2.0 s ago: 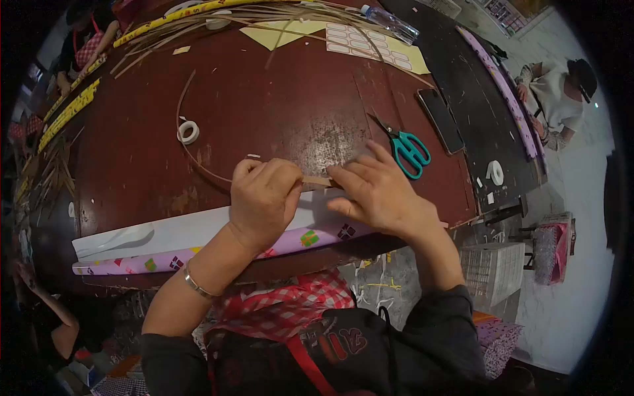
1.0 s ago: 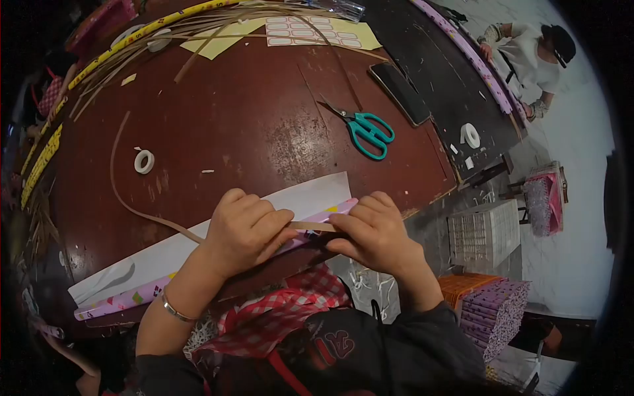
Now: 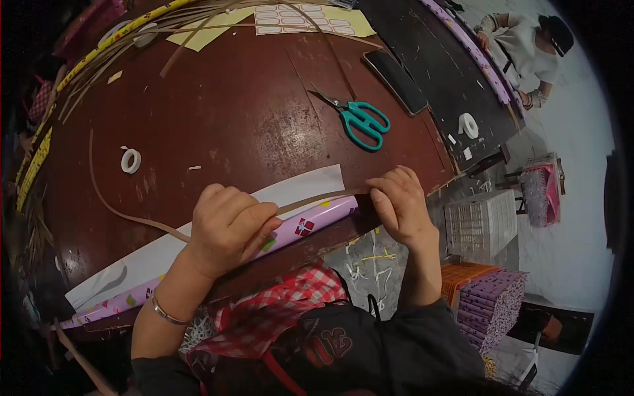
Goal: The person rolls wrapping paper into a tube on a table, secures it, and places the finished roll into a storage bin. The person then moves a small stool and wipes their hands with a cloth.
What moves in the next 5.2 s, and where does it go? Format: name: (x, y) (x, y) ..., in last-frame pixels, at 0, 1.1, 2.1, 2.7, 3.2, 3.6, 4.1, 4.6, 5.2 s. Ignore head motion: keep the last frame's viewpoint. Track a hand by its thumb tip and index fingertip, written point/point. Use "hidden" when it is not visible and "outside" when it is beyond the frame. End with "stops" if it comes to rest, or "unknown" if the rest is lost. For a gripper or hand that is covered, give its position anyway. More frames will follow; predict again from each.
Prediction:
long brown paper strip: (193, 241) (225, 191) (217, 186) stops
left hand: (276, 221)/(270, 211) (286, 234)/(263, 227) (256, 205)/(252, 206) stops
right hand: (369, 198)/(370, 185) (331, 221)/(339, 215) (348, 175)/(353, 176) (343, 170)/(351, 170) stops

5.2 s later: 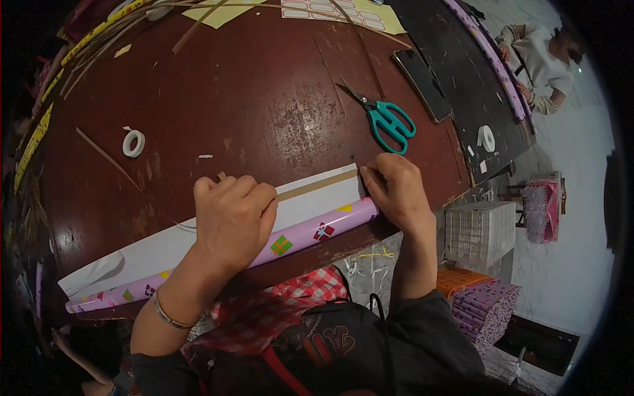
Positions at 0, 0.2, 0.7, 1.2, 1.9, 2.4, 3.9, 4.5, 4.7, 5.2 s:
pink patterned wrapping paper roll: (269, 244) (269, 244) (269, 244) (272, 244) (272, 245) (249, 253) (187, 271) stops
long brown paper strip: (223, 178) (223, 178) (223, 178) (222, 178) (221, 181) (192, 232) (150, 251) (148, 229) (137, 231) (150, 251)
right hand: (365, 172)/(375, 174) (365, 171)/(375, 174) (387, 163)/(388, 153) (334, 222)/(346, 190) (288, 253)/(291, 216) (290, 251)/(293, 215) (293, 247)/(295, 214) stops

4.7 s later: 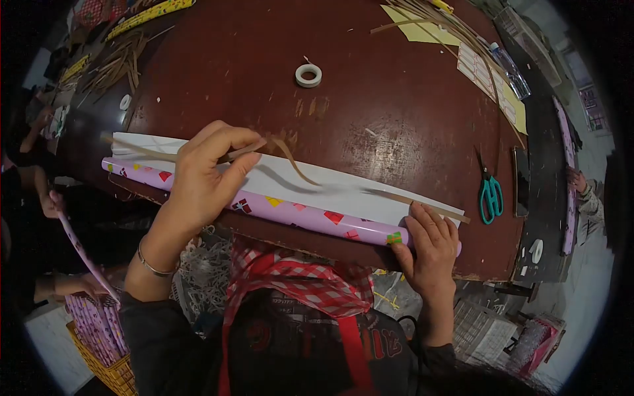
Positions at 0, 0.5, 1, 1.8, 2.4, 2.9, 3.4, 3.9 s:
pink patterned wrapping paper roll: (287, 209) (286, 210) (286, 209) (281, 210) (278, 210) (287, 213) (268, 207) (245, 199)
long brown paper strip: (280, 145) (280, 170) (284, 175) (276, 170) (275, 169) (286, 173) (272, 170) (250, 166)
white tape backing strip: (144, 146) (144, 146) (144, 146) (148, 134) (158, 135) (188, 117) (167, 125) (144, 134)
left hand: (255, 153)/(250, 142) (222, 164)/(216, 162) (220, 163)/(213, 163) (226, 155)/(216, 152) (228, 158)/(218, 154) (235, 160)/(224, 157) stops

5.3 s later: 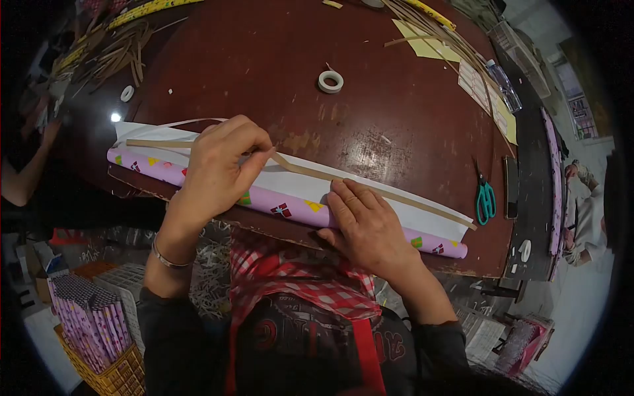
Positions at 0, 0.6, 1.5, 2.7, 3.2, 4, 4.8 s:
pink patterned wrapping paper roll: hidden (281, 203) (288, 212) (286, 214) (288, 216) (271, 212) (272, 212)
long brown paper strip: (293, 168) (288, 166) (289, 173) (292, 176) (299, 179) (276, 174) (276, 176)
white tape backing strip: (193, 121) (162, 124) (170, 139) (149, 159) (146, 178) (103, 137) (118, 139)
left hand: (263, 150)/(259, 147) (253, 154)/(247, 151) (263, 174)/(251, 164) (274, 177)/(256, 166) (297, 166)/(284, 159) (159, 133)/(152, 136) (253, 175)/(250, 164)

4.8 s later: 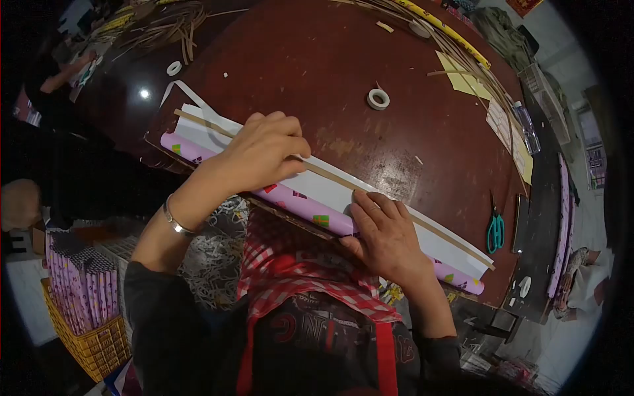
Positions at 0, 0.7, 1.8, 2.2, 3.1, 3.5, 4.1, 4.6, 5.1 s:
pink patterned wrapping paper roll: (309, 206) (310, 205) (308, 207) (308, 206) (311, 207) (311, 207) (311, 208) (311, 208) (323, 216)
long brown paper strip: (321, 173) (322, 173) (318, 172) (320, 172) (331, 169) (326, 174) (324, 173) (324, 173) (337, 180)
left hand: (299, 168)/(298, 157) (293, 176)/(288, 172) (228, 138)/(232, 131) (230, 143)/(223, 135) (260, 112)/(251, 119) (246, 133)/(239, 137) (250, 135)/(238, 136) (251, 133)/(237, 136) (263, 146)/(252, 143)

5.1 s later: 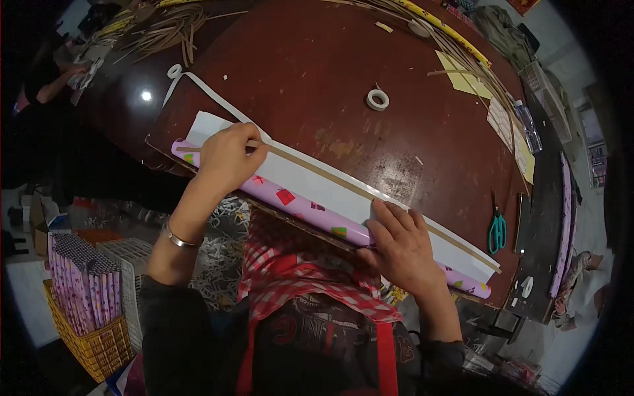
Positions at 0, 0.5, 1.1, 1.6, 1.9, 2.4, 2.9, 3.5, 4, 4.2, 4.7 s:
pink patterned wrapping paper roll: (323, 218) (321, 212) (296, 198) stops
white tape backing strip: (216, 97) (216, 97) (207, 104) (203, 90) (182, 89) (169, 83) (199, 75) stops
left hand: (263, 148)/(252, 145) (280, 155)/(272, 150) (278, 132)/(263, 132) (237, 117)/(238, 111) (199, 102)/(201, 96) (184, 109)/(184, 103) (259, 115)/(263, 114) (231, 129)/(226, 124) (207, 117)/(209, 115) (214, 121)/(213, 117) (215, 117)/(210, 111)
right hand: (364, 252)/(375, 224) (333, 245)/(341, 203) (293, 219)/(298, 182) stops

